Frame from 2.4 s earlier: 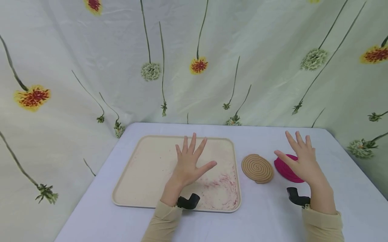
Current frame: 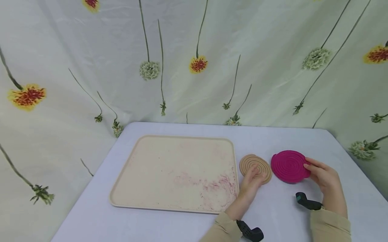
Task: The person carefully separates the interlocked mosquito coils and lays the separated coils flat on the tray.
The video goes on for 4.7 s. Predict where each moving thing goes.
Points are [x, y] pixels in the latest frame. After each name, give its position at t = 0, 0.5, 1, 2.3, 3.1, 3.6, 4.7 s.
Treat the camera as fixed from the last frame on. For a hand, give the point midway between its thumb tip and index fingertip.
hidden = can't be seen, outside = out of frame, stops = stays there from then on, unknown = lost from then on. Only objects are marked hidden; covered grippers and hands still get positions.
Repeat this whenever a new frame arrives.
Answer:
magenta spiral mosquito coil: [290, 166] [275, 155] [251, 151] [221, 146] [219, 154] [219, 156] [212, 156]
magenta spiral mosquito coil: [290, 166] [275, 155] [251, 151] [223, 146] [220, 154] [221, 156] [225, 156]
left hand: [253, 168] [245, 160] [228, 155] [211, 146] [210, 151] [211, 151] [202, 151]
right hand: [294, 160] [282, 149] [258, 146] [219, 147] [214, 152] [214, 153] [220, 154]

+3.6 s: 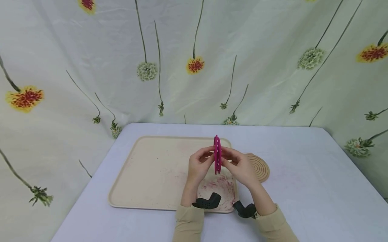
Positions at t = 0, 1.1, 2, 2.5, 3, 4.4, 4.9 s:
magenta spiral mosquito coil: [216, 155] [210, 155] [225, 150] [223, 150] [220, 150] [214, 144] [218, 145]
magenta spiral mosquito coil: [218, 155] [222, 155] [229, 150] stops
left hand: [208, 151] [200, 151] [198, 144] [214, 151] [207, 144] [209, 144] [212, 145]
right hand: [212, 153] [218, 153] [225, 149] stops

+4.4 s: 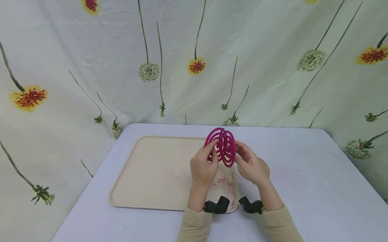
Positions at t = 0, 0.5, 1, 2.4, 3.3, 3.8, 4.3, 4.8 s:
magenta spiral mosquito coil: [215, 145] [219, 145] [220, 144] [212, 146] [209, 147] [208, 146] [212, 153] [211, 148]
magenta spiral mosquito coil: [228, 148] [229, 148] [226, 146] [236, 150] [232, 149] [233, 149] [237, 156] [236, 153]
left hand: [210, 144] [213, 145] [218, 146] [204, 144] [201, 144] [200, 144] [201, 149] [200, 144]
right hand: [223, 148] [223, 149] [220, 148] [233, 146] [230, 146] [233, 142] [237, 152] [234, 150]

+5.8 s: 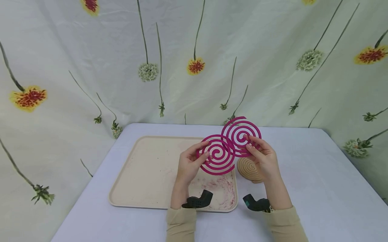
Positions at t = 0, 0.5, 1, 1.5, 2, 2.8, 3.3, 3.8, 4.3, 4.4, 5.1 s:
magenta spiral mosquito coil: [216, 154] [215, 146] [211, 141] [211, 142] [214, 162] [213, 138] [213, 157] [214, 144] [209, 139] [211, 140] [217, 156]
magenta spiral mosquito coil: [241, 137] [244, 136] [242, 135] [238, 139] [232, 169] [230, 143] [237, 161] [235, 149] [229, 140] [228, 141] [232, 155]
left hand: [200, 147] [199, 141] [191, 141] [192, 140] [201, 145] [196, 141] [198, 145] [198, 142] [194, 139] [194, 139] [200, 143]
right hand: [242, 140] [242, 139] [238, 138] [236, 141] [230, 161] [233, 142] [234, 148] [240, 141] [233, 140] [233, 141] [235, 145]

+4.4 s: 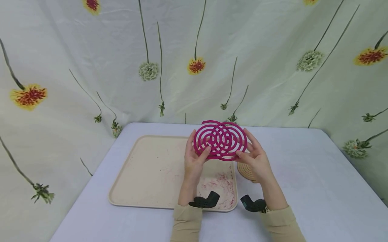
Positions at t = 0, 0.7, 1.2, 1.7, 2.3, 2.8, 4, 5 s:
magenta spiral mosquito coil: [212, 140] [217, 156] [215, 153] [218, 144] [216, 153] [209, 158] [195, 142] [190, 145]
magenta spiral mosquito coil: [229, 141] [232, 155] [233, 150] [235, 140] [234, 143] [237, 158] [234, 146] [222, 147]
left hand: [195, 138] [200, 142] [199, 142] [201, 139] [199, 142] [196, 145] [179, 138] [176, 147]
right hand: [233, 140] [236, 145] [238, 141] [237, 140] [238, 140] [239, 146] [242, 141] [230, 144]

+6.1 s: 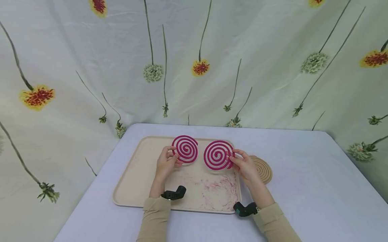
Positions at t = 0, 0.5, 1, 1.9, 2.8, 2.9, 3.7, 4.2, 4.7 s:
tan double mosquito coil: [258, 169] [258, 169] [258, 169] [258, 169] [258, 169] [258, 169] [258, 170] [260, 166] [248, 152]
left hand: [170, 150] [171, 156] [173, 158] [171, 153] [216, 151] [223, 153] [247, 169] [242, 166] [224, 157]
right hand: [224, 153] [223, 155] [222, 157] [220, 155] [248, 150] [250, 151] [260, 157] [259, 154] [249, 144]

